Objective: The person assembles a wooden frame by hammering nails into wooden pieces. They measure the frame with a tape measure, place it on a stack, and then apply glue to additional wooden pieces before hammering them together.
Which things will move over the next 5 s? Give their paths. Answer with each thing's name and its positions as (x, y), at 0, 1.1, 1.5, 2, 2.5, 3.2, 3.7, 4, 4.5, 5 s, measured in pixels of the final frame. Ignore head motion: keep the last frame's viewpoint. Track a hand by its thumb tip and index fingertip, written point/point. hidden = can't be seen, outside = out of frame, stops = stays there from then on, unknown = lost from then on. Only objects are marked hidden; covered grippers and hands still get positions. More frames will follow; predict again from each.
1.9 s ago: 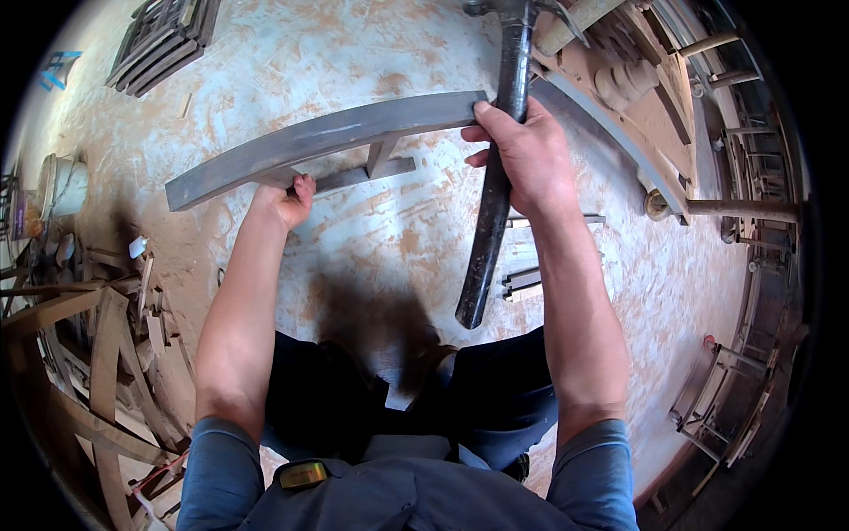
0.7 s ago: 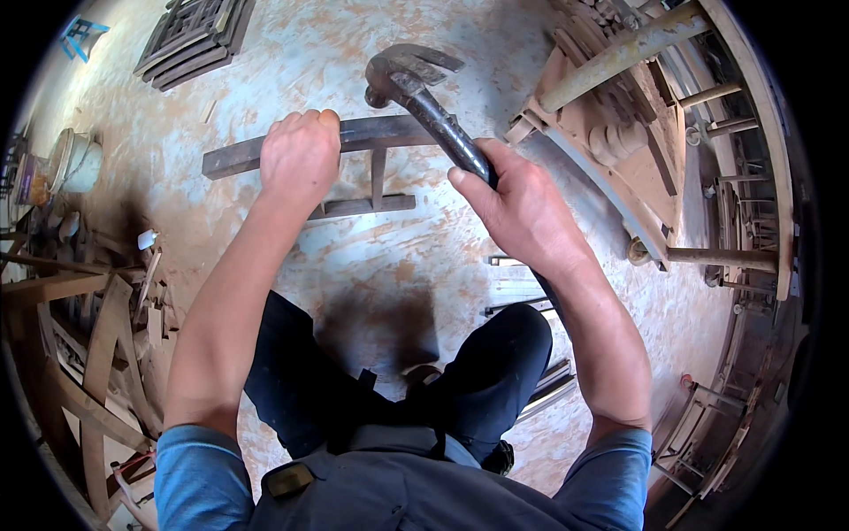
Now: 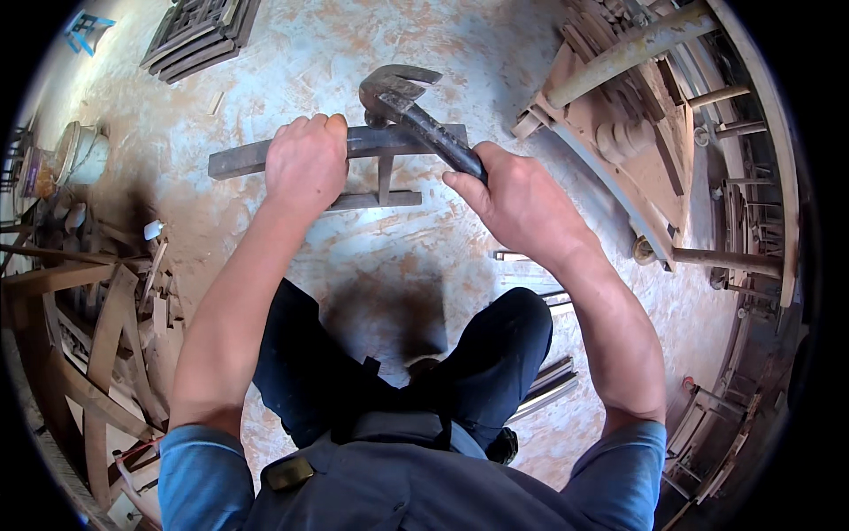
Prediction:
wooden frame with two crossbars: (353, 162) (342, 168) (330, 172) (355, 173) (352, 172) (338, 177) (348, 169) (360, 221) (341, 284) (360, 232)
claw hammer with black handle: (458, 157) (380, 184) (340, 165) (459, 205) (449, 199) (358, 196) (464, 216) (538, 258) (516, 283) (485, 307)
left hand: (332, 155)/(330, 137) (243, 170)/(245, 156) (245, 175)/(247, 156) (323, 179)/(317, 109) (337, 185)/(331, 107) (262, 185)/(254, 109) (261, 187)/(255, 109) (247, 255)/(246, 227) (273, 362)/(263, 344) (304, 308)/(301, 292)
right hand: (459, 177)/(487, 179) (384, 206)/(423, 198) (345, 196)/(386, 186) (460, 226)/(486, 228) (450, 222)/(486, 221) (364, 218)/(401, 208) (462, 228)/(481, 247) (540, 233)/(519, 248) (535, 250)/(510, 261) (487, 276)/(483, 290)

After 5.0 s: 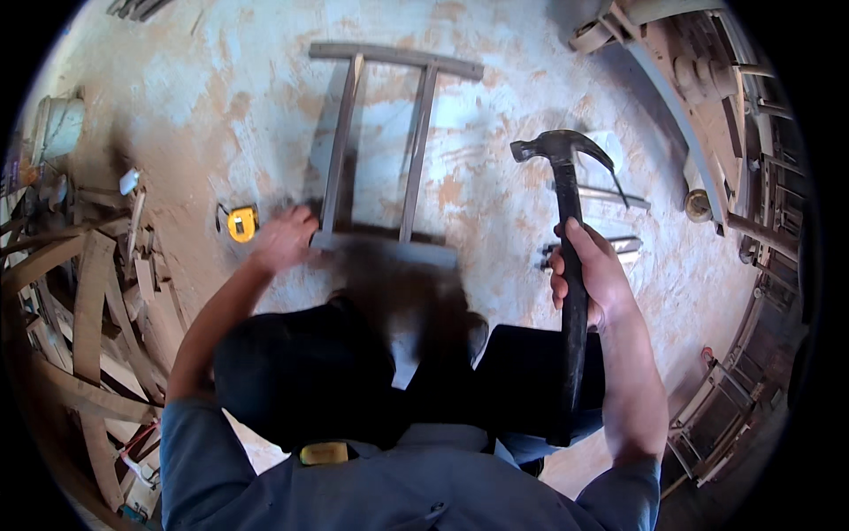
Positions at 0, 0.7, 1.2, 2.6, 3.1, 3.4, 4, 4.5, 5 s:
claw hammer with black handle: (572, 259) (515, 224) (503, 208) stops
yellow tape measure: (241, 223) (241, 223) (243, 222) (249, 284) (265, 280) (267, 279) (269, 269) stops
left hand: (312, 252)/(307, 232) (321, 248)/(320, 224) (260, 232)/(243, 202) (262, 289)/(265, 292) (272, 265)/(274, 269) (272, 264)/(274, 269) (273, 258)/(274, 262) stops
right hand: (572, 216)/(561, 234) (503, 208)/(520, 214) (509, 206)/(522, 201) (523, 120)/(510, 125) (445, 173)/(445, 176) (457, 189)/(456, 191) (469, 185)/(467, 187) stops

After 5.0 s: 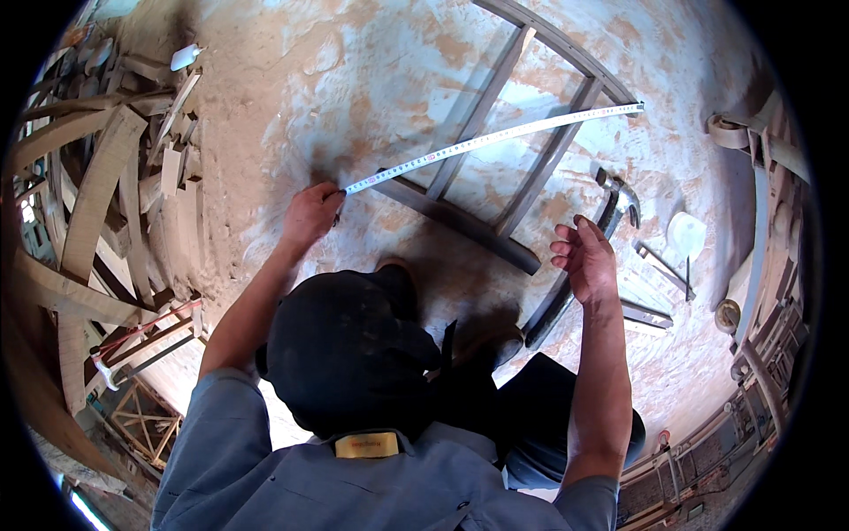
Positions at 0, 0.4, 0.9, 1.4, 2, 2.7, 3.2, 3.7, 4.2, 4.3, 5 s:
wooden frame with two crossbars: (509, 143) (509, 143) (509, 143) (510, 128) (561, 81) hidden hidden hidden hidden hidden hidden
yellow tape measure: (329, 207) (321, 204) (316, 188) (312, 170) stops
left hand: (342, 196)/(339, 197) (334, 179)/(334, 184) (358, 156)/(346, 136) (462, 145)/(445, 129) (475, 96)/(446, 71) unknown
right hand: (583, 219)/(573, 215) (597, 225)/(589, 222) (602, 237)/(596, 235) (691, 355)/(693, 329) (571, 418)/(580, 389) (754, 444)/(747, 415) unknown

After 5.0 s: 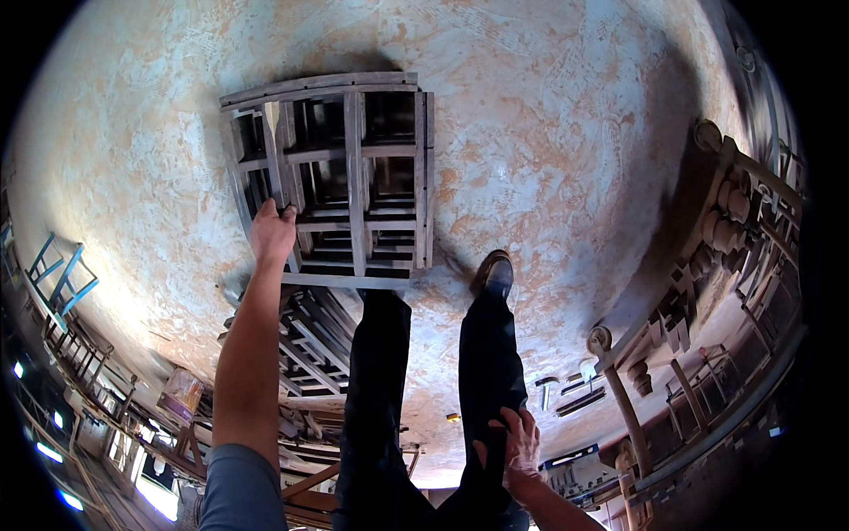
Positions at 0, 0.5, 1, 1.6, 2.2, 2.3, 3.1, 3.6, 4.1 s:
left hand: (291, 206)/(273, 203) (288, 208)/(273, 211) (287, 207)/(273, 208) (287, 207)/(273, 211) (288, 208)/(272, 208) (289, 207)/(272, 208) (396, 447)/(374, 425) (403, 479)/(387, 458) (326, 475)/(303, 451)
right hand: (479, 446)/(491, 424) (479, 446)/(492, 425) (480, 446)/(493, 425) (484, 446)/(496, 424) (487, 446)/(498, 425) (487, 445)/(498, 425) (501, 435)/(510, 413) (505, 463)/(519, 441) (505, 499)/(504, 489)

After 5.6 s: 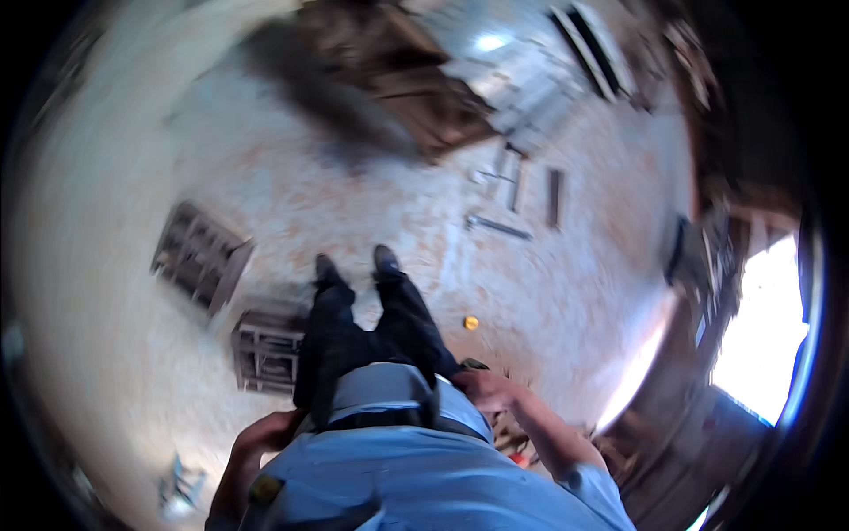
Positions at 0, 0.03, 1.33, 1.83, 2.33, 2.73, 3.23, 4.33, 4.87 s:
left hand: (311, 418)/(320, 410) (308, 415)/(315, 407) (474, 373)/(464, 358) (536, 310)/(527, 302) (576, 313)/(569, 303) (582, 328)/(572, 320) (572, 311)/(562, 301) (483, 130)/(473, 134) (511, 120)/(499, 126)
right hand: (465, 390)/(457, 382) (459, 391)/(452, 382) (538, 387)/(524, 378) (601, 370)/(585, 362) (626, 329)/(614, 322) (630, 315)/(619, 311) (625, 277)/(620, 280) (610, 242)/(605, 245) (605, 215)/(598, 216)

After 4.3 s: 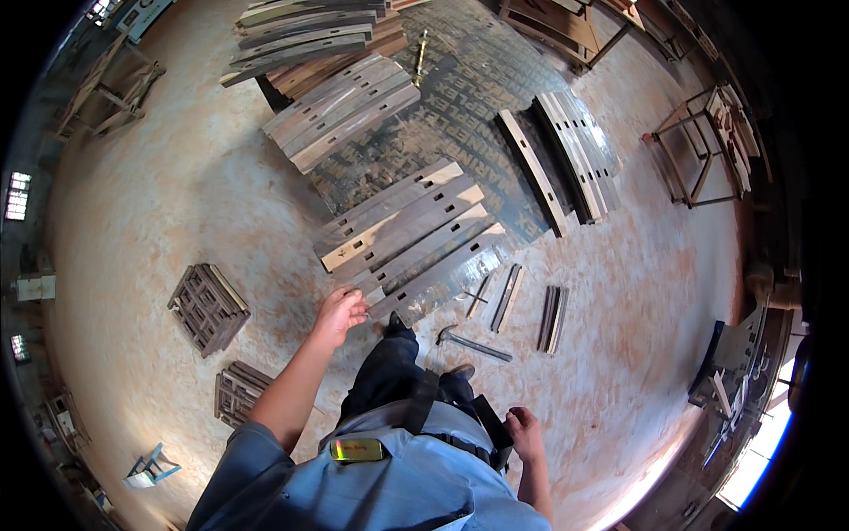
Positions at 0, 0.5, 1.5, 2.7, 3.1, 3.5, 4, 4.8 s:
wooden rail with two mortises: (427, 252) (420, 255) (512, 246) (546, 323) (542, 309) (585, 384) (574, 417) (584, 419)
wooden rail with two mortises: hidden hidden hidden (301, 92) (483, 284) (566, 378) (562, 409) (574, 417)
left hand: (358, 291)/(359, 289) (360, 293)/(363, 292) (317, 94)/(334, 102) (326, 108)/(329, 104) (484, 318)/(479, 317) (567, 406)/(554, 391) (553, 438)/(549, 420) (568, 456)/(557, 437)
right hand: (508, 414)/(507, 414) (503, 387)/(501, 383) (502, 269)/(494, 265) (538, 344)/(532, 335) (532, 349)/(521, 331) (557, 415)/(550, 403) (575, 420)/(561, 409) (572, 428)/(568, 422)

